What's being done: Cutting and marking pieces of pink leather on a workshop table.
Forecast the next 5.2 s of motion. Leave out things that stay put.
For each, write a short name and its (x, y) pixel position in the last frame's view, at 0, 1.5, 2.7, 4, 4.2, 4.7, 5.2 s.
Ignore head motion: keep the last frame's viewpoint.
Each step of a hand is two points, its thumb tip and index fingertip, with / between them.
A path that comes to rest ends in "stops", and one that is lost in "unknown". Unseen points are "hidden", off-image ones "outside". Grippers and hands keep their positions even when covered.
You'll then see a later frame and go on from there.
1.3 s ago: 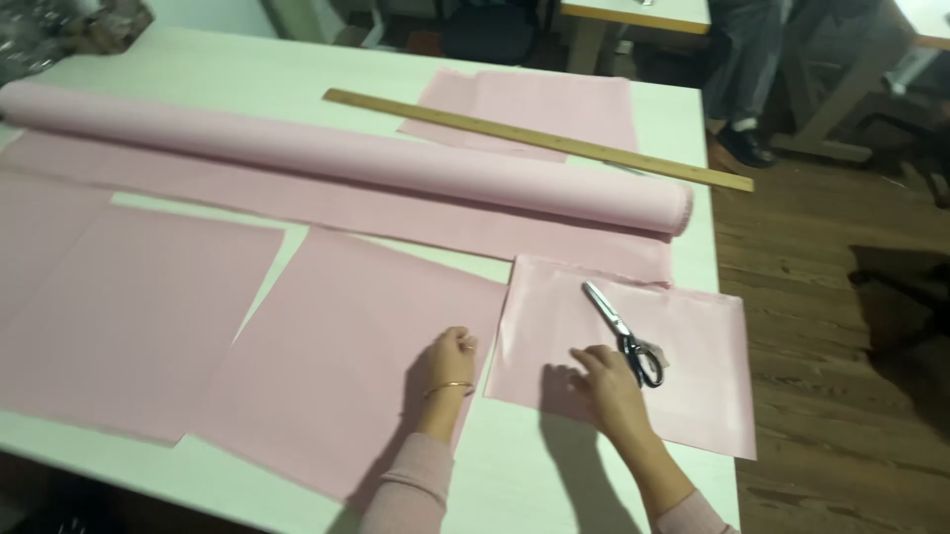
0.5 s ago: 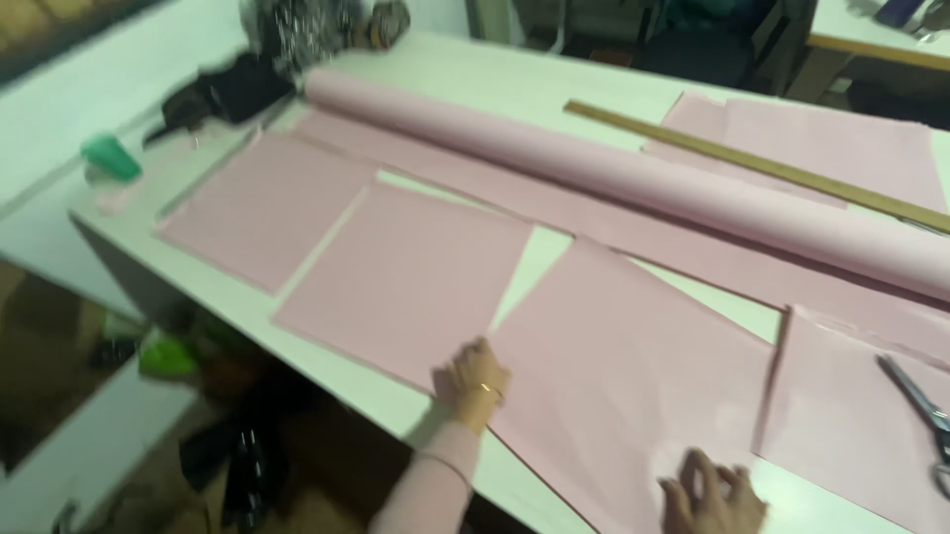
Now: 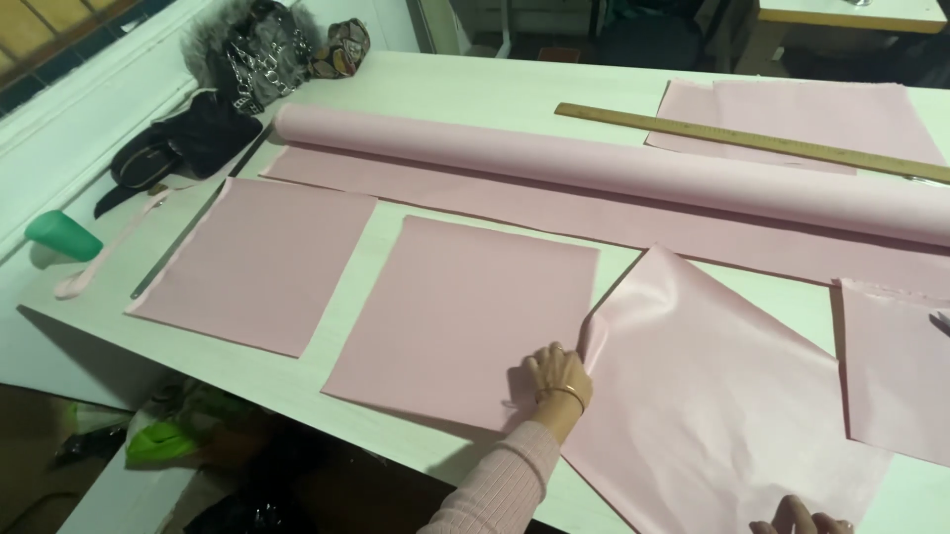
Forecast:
large pink leather sheet: (712, 398) (479, 307) (260, 250) (374, 280) (410, 196) (479, 282) (705, 391)
left hand: (585, 374)/(568, 354) (398, 303)/(385, 299) (206, 259)/(198, 254) (364, 266)/(359, 272) (392, 238)/(396, 246) (454, 265)/(460, 268) (619, 309)/(613, 306)
right hand: (734, 498)/(762, 481) (556, 381)/(579, 363) (323, 313)/(342, 280) (471, 341)/(484, 325) (522, 340)/(541, 316) (646, 426)/(657, 409) (889, 488)/(906, 468)

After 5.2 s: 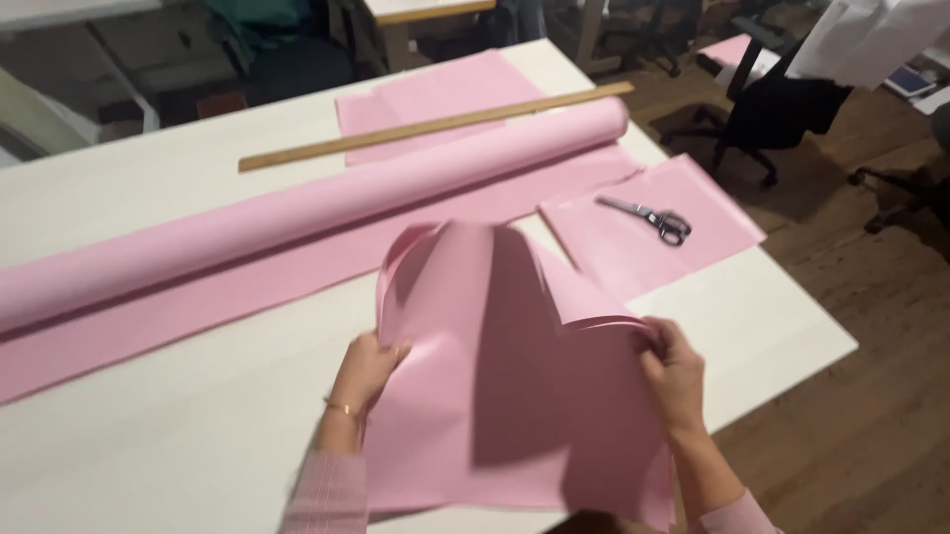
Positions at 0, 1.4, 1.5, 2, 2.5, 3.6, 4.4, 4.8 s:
large pink leather sheet: (512, 378) (426, 398) (426, 398) (379, 429) (318, 456) stops
folded shiny pink piece: (653, 227) (616, 270) (601, 281) (623, 284) (611, 270) stops
left hand: (412, 342)/(406, 340) (538, 295)/(524, 275) (558, 302)/(544, 285) (496, 384)/(472, 362) (474, 373)/(470, 339) (642, 209)/(617, 217) (564, 108)/(541, 106) (464, 127)/(455, 149)
right hand: (647, 347)/(646, 327) (608, 380)/(572, 330) (609, 392)/(572, 342) (624, 399)/(592, 362) (660, 372)/(631, 340) (785, 162)/(767, 138) (547, 89)/(525, 71) (493, 74)/(481, 43)

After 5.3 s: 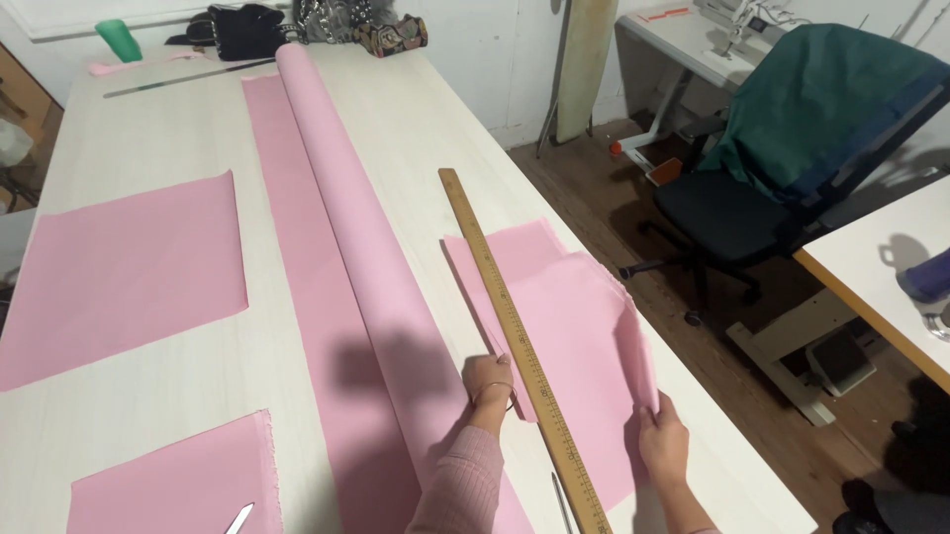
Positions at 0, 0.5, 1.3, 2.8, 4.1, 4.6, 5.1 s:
large pink leather sheet: (131, 270) (131, 270) (131, 270) (131, 270) (151, 241) (178, 171) (178, 171)
folded shiny pink piece: (186, 487) (186, 487) (186, 487) (186, 487) outside (36, 526) outside
black-handled scissors: (239, 521) (239, 521) (239, 521) (239, 521) outside outside outside
small frayed pink piece: (586, 363) (588, 336) outside outside (155, 430) (166, 323) (166, 387)
small frayed pink piece: (490, 304) (497, 339) outside hidden hidden hidden hidden
left hand: (506, 352)/(503, 365) (483, 323)/(471, 343) outside outside (163, 353)/(176, 349) (194, 262)/(202, 257) (214, 318)/(211, 317)
right hand: (643, 405)/(653, 387) (630, 365)/(625, 332) outside outside outside outside (142, 419)/(167, 432)

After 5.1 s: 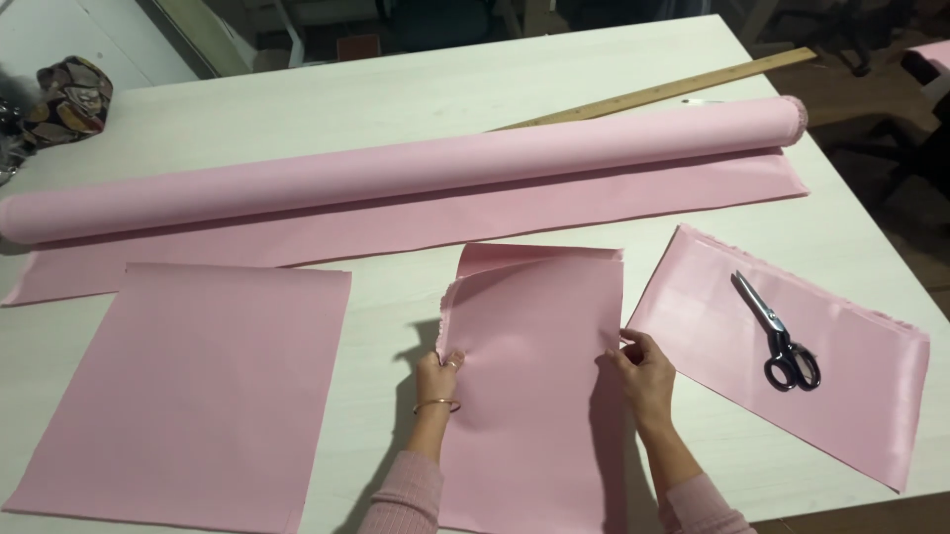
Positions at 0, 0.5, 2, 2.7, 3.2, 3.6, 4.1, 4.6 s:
small frayed pink piece: (534, 393) (529, 391) (539, 365) (515, 242) (526, 217) (516, 236) (531, 301) (512, 367)
left hand: (463, 350)/(452, 363) (454, 360)/(446, 338) (466, 320)/(456, 316) (448, 254)/(433, 244) (418, 198)/(413, 189) (442, 215)/(401, 186) (458, 326)/(455, 333) (386, 422)/(377, 409)
right hand: (606, 353)/(621, 332) (600, 344)/(603, 342) (586, 345)/(612, 311) (571, 284)/(615, 231) (631, 190)/(626, 187) (592, 238)/(598, 208) (546, 218)/(552, 209) (549, 391)/(555, 357)

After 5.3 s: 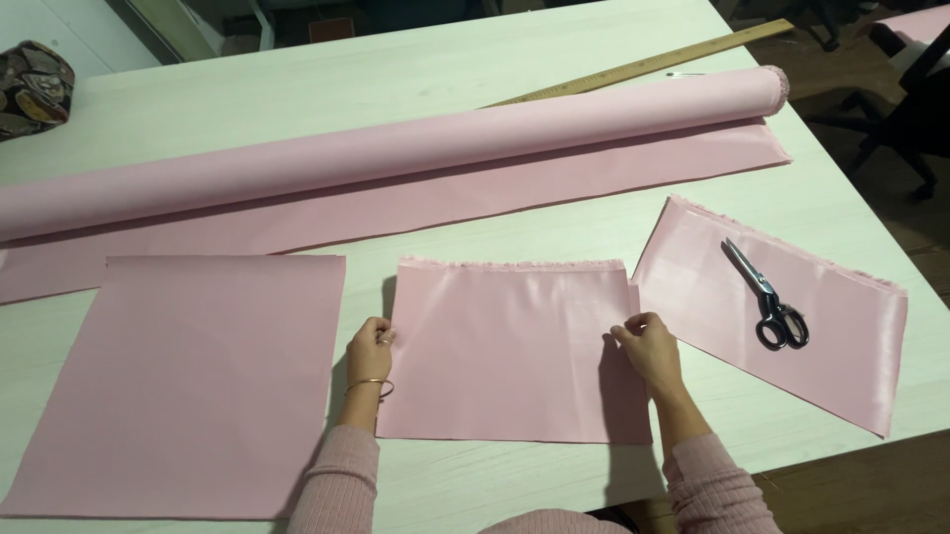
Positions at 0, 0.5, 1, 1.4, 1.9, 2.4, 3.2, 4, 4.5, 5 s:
small frayed pink piece: (512, 350) (516, 355) (524, 351) (523, 347) (529, 338) (534, 327) (513, 332) stops
left hand: (393, 332)/(390, 330) (404, 329)/(398, 326) (403, 316)/(394, 319) (398, 327)/(396, 315) (391, 370)/(374, 343) (439, 438)/(413, 410) (434, 431)/(411, 414) (461, 422)/(405, 415) (460, 420)/(402, 414) (448, 418)/(401, 414)
right hand: (614, 330)/(631, 325) (632, 331)/(637, 334) (637, 328)/(639, 336) (630, 341)/(637, 330) (631, 337)/(637, 336) (633, 337)/(636, 334) (632, 353)/(639, 337) (627, 350)/(638, 332) (516, 389)/(514, 336) (554, 361)/(563, 313)

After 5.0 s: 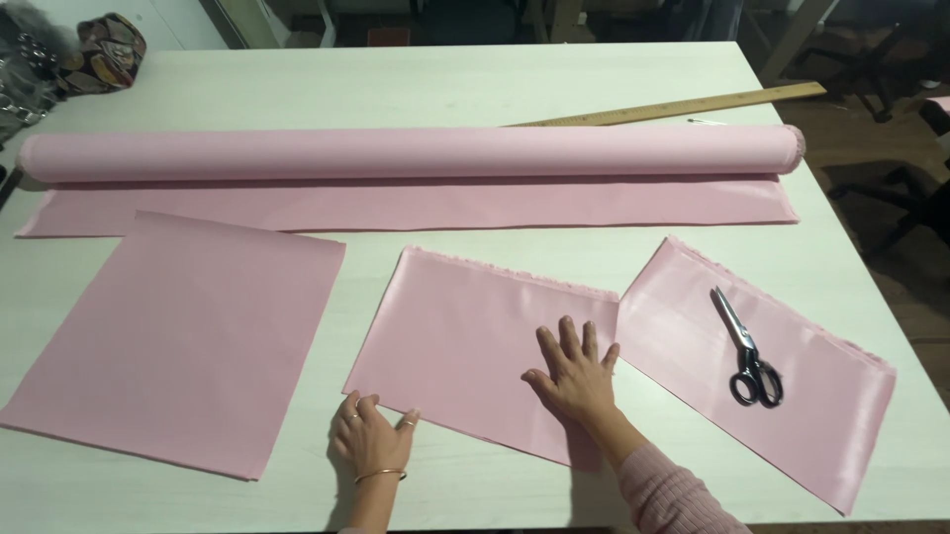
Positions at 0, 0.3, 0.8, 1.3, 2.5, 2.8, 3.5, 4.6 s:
folded shiny pink piece: (760, 368) (760, 368) (760, 368) (760, 368) (760, 368) (760, 368) (760, 368) (807, 361)
black-handled scissors: (747, 352) (747, 352) (747, 352) (747, 352) (747, 352) (747, 352) (747, 352) (802, 346)
steel ruler: (9, 185) (9, 185) (9, 185) (9, 185) outside outside (538, 453) (538, 324)
left hand: (414, 412)/(371, 400) (374, 374)/(346, 363) (254, 408)/(224, 399) (17, 430)/outside outside outside (421, 491)/(410, 474) (493, 401)/(458, 381)
right hand: (524, 375)/(542, 330) (529, 375)/(547, 329) (531, 382)/(542, 344) (288, 387)/(280, 345) (18, 510)/(14, 479) (132, 420)/(135, 400) (578, 428)/(577, 427) (759, 326)/(787, 298)

